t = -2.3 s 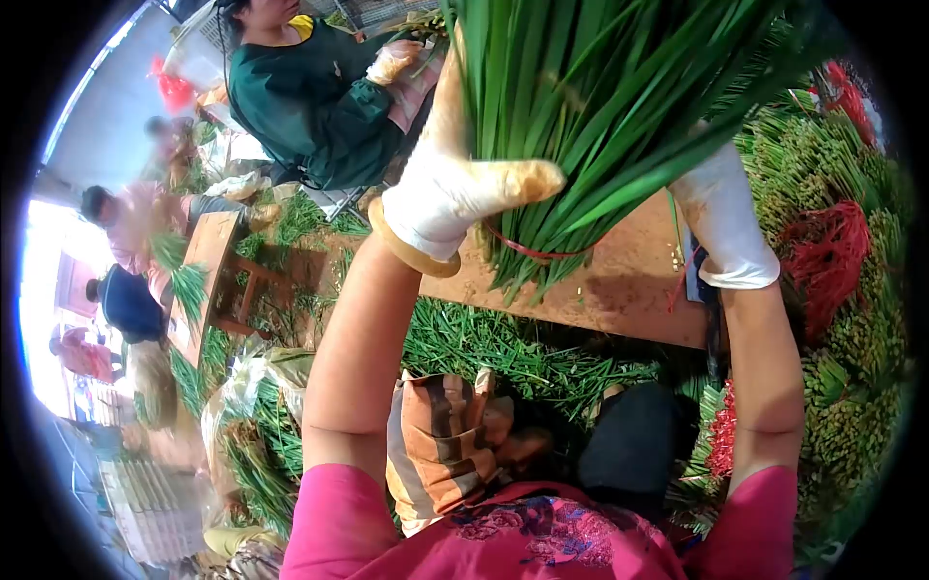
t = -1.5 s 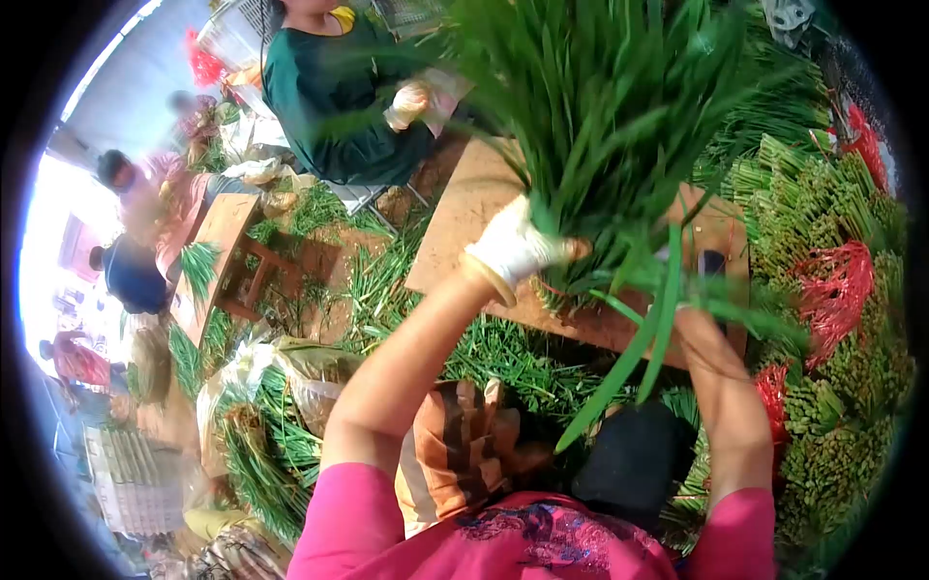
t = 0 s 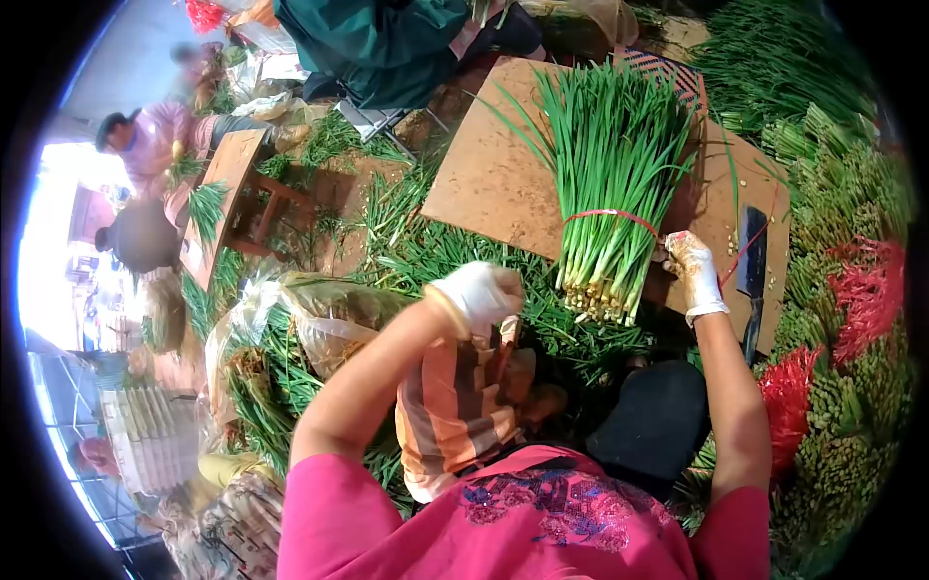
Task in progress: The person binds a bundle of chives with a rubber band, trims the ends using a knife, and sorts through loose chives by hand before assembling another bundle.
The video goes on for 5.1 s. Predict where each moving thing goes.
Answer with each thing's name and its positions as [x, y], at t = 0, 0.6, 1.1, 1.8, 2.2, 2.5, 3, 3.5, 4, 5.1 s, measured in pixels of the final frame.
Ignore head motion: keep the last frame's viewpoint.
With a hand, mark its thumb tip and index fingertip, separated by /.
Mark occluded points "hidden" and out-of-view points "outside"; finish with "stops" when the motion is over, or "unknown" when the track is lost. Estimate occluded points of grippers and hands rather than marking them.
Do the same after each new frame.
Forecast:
bundle of green chives with red tie: [614, 186] [616, 184] [624, 188] [616, 184] [583, 161] [584, 139] [589, 151] [603, 160] [602, 162] [614, 154]
left hand: [508, 301]/[506, 299] [535, 209]/[539, 196] [616, 228]/[606, 221] [559, 173]/[560, 174] [564, 257]/[543, 161] [535, 247]/[525, 149] [542, 232]/[514, 157] [436, 234]/[464, 209] [497, 271]/[486, 258] [547, 267]/[518, 177]
right hand: [669, 238]/[668, 238] [667, 231]/[664, 233] [666, 231]/[663, 233] [651, 221]/[651, 228] [580, 177]/[583, 181] [554, 150]/[553, 152] [539, 171]/[538, 180] [546, 157]/[545, 166] [551, 156]/[546, 164] [576, 161]/[572, 174]

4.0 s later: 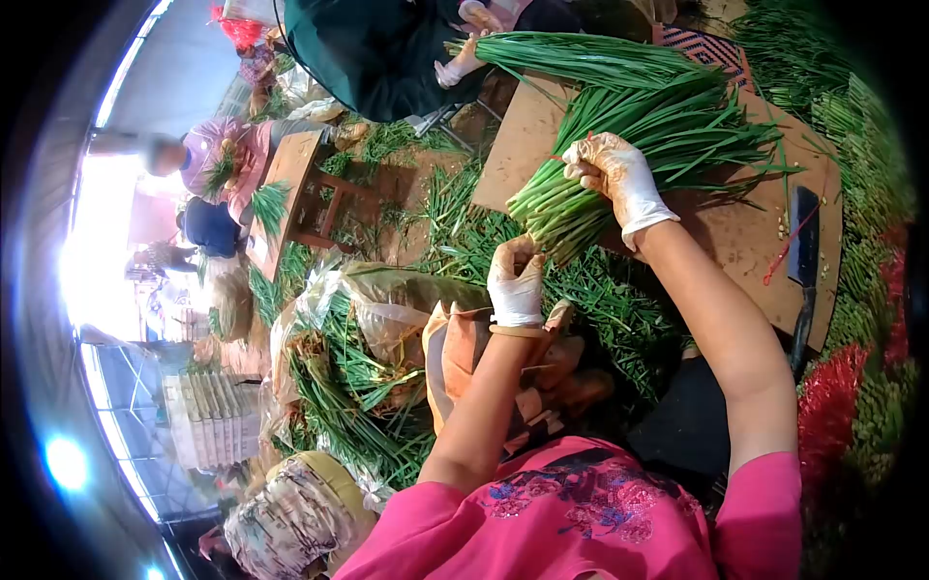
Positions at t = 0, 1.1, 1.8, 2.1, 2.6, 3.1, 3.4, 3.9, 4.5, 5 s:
bundle of green chives with red tie: [631, 142] [645, 133] [655, 153] [642, 139] [649, 126] [667, 120] [661, 131] [671, 125] [660, 135] [663, 142]
left hand: [540, 256]/[528, 243] [588, 251]/[554, 162] [595, 242]/[582, 152] [570, 248]/[559, 162] [553, 155]/[520, 100] [618, 204]/[573, 117] [598, 199]/[576, 143] [607, 216]/[574, 141] [609, 214]/[572, 140] [647, 168]/[603, 113]
right hand: [580, 139]/[576, 148] [605, 142]/[603, 156] [646, 257]/[649, 265] [627, 181]/[619, 188] [589, 102]/[584, 110] [597, 105]/[593, 116] [592, 174]/[597, 191] [644, 206]/[644, 189] [728, 75]/[720, 64] [687, 206]/[688, 198]

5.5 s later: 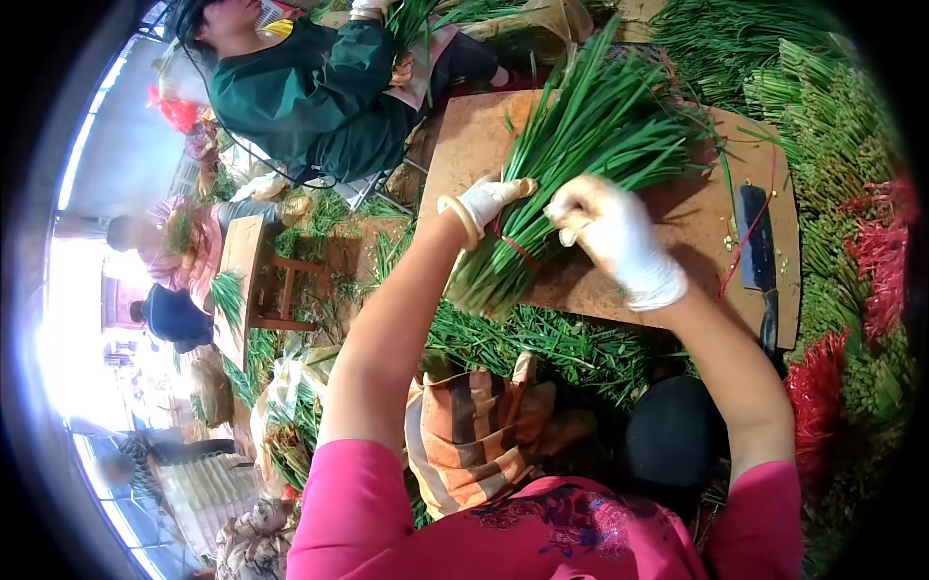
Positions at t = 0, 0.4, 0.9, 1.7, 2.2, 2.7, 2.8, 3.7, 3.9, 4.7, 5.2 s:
bundle of green chives with red tie: [563, 174] [526, 216] [409, 293] [380, 327] [401, 305] [430, 287] [435, 292] [422, 479] [425, 489] [432, 486] [419, 483]
left hand: [533, 182]/[530, 188] [490, 240]/[520, 239] [404, 342]/[432, 315] [377, 370]/[415, 342] [418, 366]/[425, 341] [449, 378]/[444, 346] [448, 392]/[442, 348] [393, 493]/[384, 458] [400, 500]/[388, 462] [410, 491]/[390, 456] [386, 482]/[366, 445]
right hand: [565, 213]/[567, 214] [566, 308]/[586, 266] [601, 226]/[581, 215] [385, 414]/[384, 409] [432, 405]/[432, 396] [569, 266]/[551, 222] [508, 286]/[497, 167] [688, 410]/[684, 400] outside/[546, 579] [466, 464]/[467, 439] [600, 524]/[611, 516]

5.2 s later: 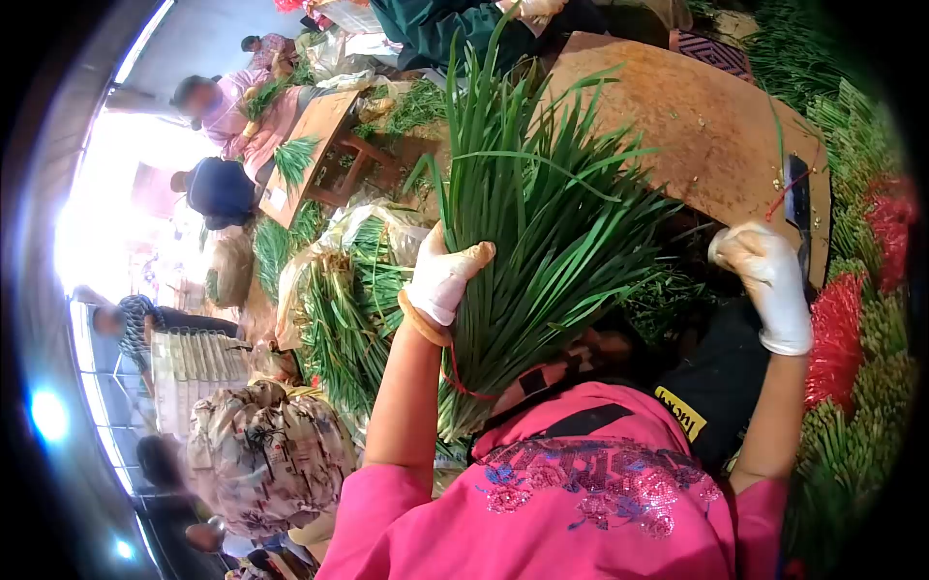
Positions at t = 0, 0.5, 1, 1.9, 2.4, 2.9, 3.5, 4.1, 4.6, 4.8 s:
left hand: [492, 247]/[480, 213] [524, 259]/[513, 219] [509, 252]/[502, 217] [470, 248]/[462, 218] [503, 278]/[464, 199] [485, 274]/[463, 213] [521, 294]/[492, 210] [493, 288]/[476, 208] stops
right hand: [724, 257]/[729, 260] [523, 231]/[527, 198] [693, 224]/[711, 225] [690, 150]/[692, 158] [586, 319]/[583, 304] [727, 239]/[724, 232] [537, 323]/[524, 303] [576, 305]/[571, 274] [555, 279]/[550, 272] [632, 238]/[632, 236]

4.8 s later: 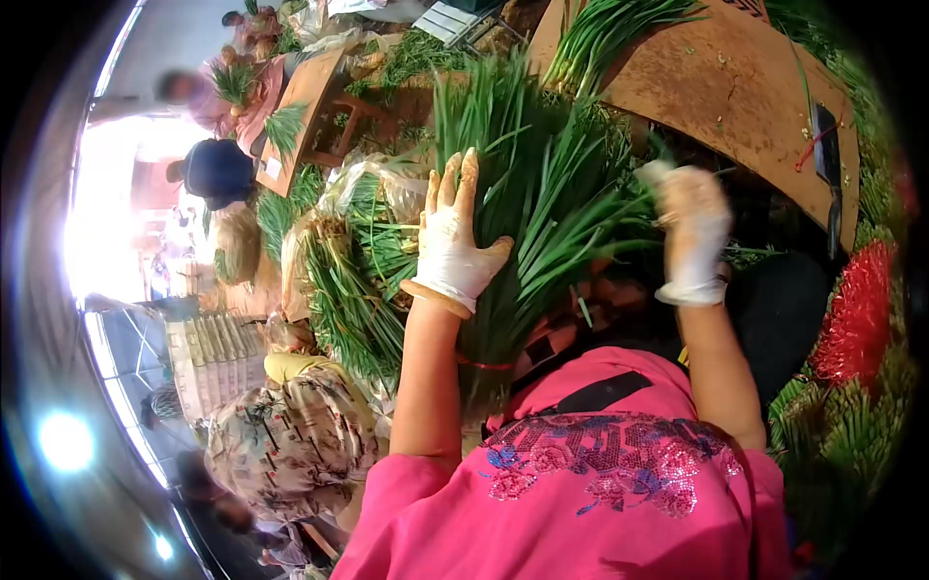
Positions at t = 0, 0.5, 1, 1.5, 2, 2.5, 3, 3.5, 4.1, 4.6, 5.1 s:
bundle of green chives with red tie: [520, 225] [507, 220] [499, 222] [509, 230] [505, 241] [493, 238] [509, 229] [481, 223] [500, 208] [497, 205] [486, 204]
left hand: [499, 241]/[470, 154] [483, 224]/[433, 148] [461, 243]/[442, 182] [483, 253]/[453, 170] [486, 255]/[444, 174] [473, 253]/[450, 173] [493, 238]/[481, 171] [449, 248]/[435, 194] [463, 253]/[446, 206] [460, 248]/[438, 204] [455, 251]/[435, 203]
right hand: [657, 183]/[656, 181] [534, 279]/[524, 202] [718, 223]/[702, 195] [493, 156]/[476, 126] [480, 194]/[457, 163] [481, 188]/[486, 185] [495, 189]/[497, 179] [685, 185]/[692, 175] [586, 134]/[582, 115] [582, 146]/[563, 138] [702, 124]/[696, 108]

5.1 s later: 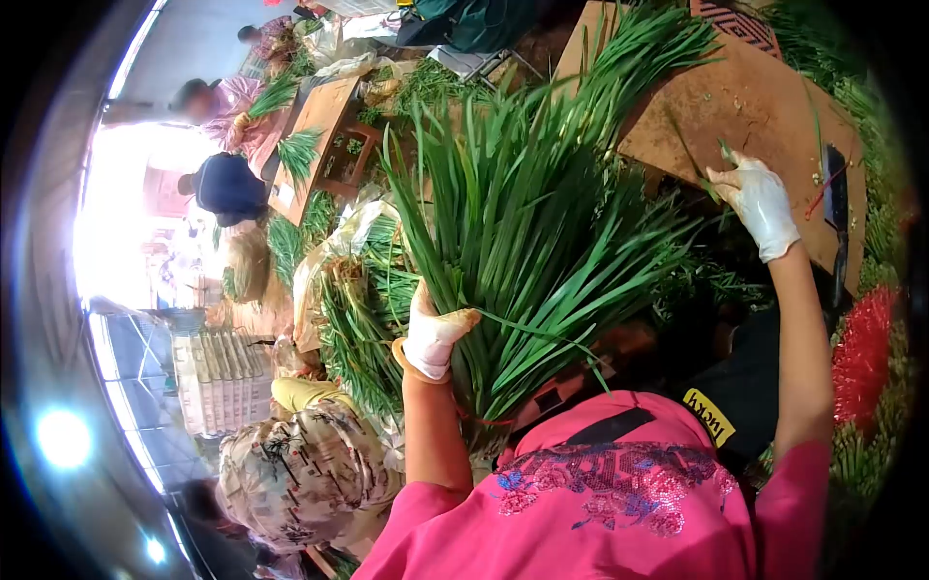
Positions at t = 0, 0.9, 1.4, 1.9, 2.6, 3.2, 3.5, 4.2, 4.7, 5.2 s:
bundle of green chives with red tie: [508, 268] [516, 274] [293, 130] [661, 153] [646, 207] [632, 199] stops
left hand: [478, 315]/[458, 265] [484, 330]/[467, 272] [195, 269]/[180, 206] [592, 193]/[597, 155] [625, 206]/[628, 201] [623, 206]/[622, 190] [619, 205]/[618, 185] [616, 207]/[617, 196] stops
right hand: [718, 182]/[713, 165] [766, 158]/[765, 128] [644, 282]/[611, 199] [720, 122]/[694, 109] [781, 125]/[774, 111] [646, 132]/[646, 129] [676, 165]/[643, 144] [656, 237]/[671, 210] [677, 230]/[682, 234] [677, 250]/[663, 228]

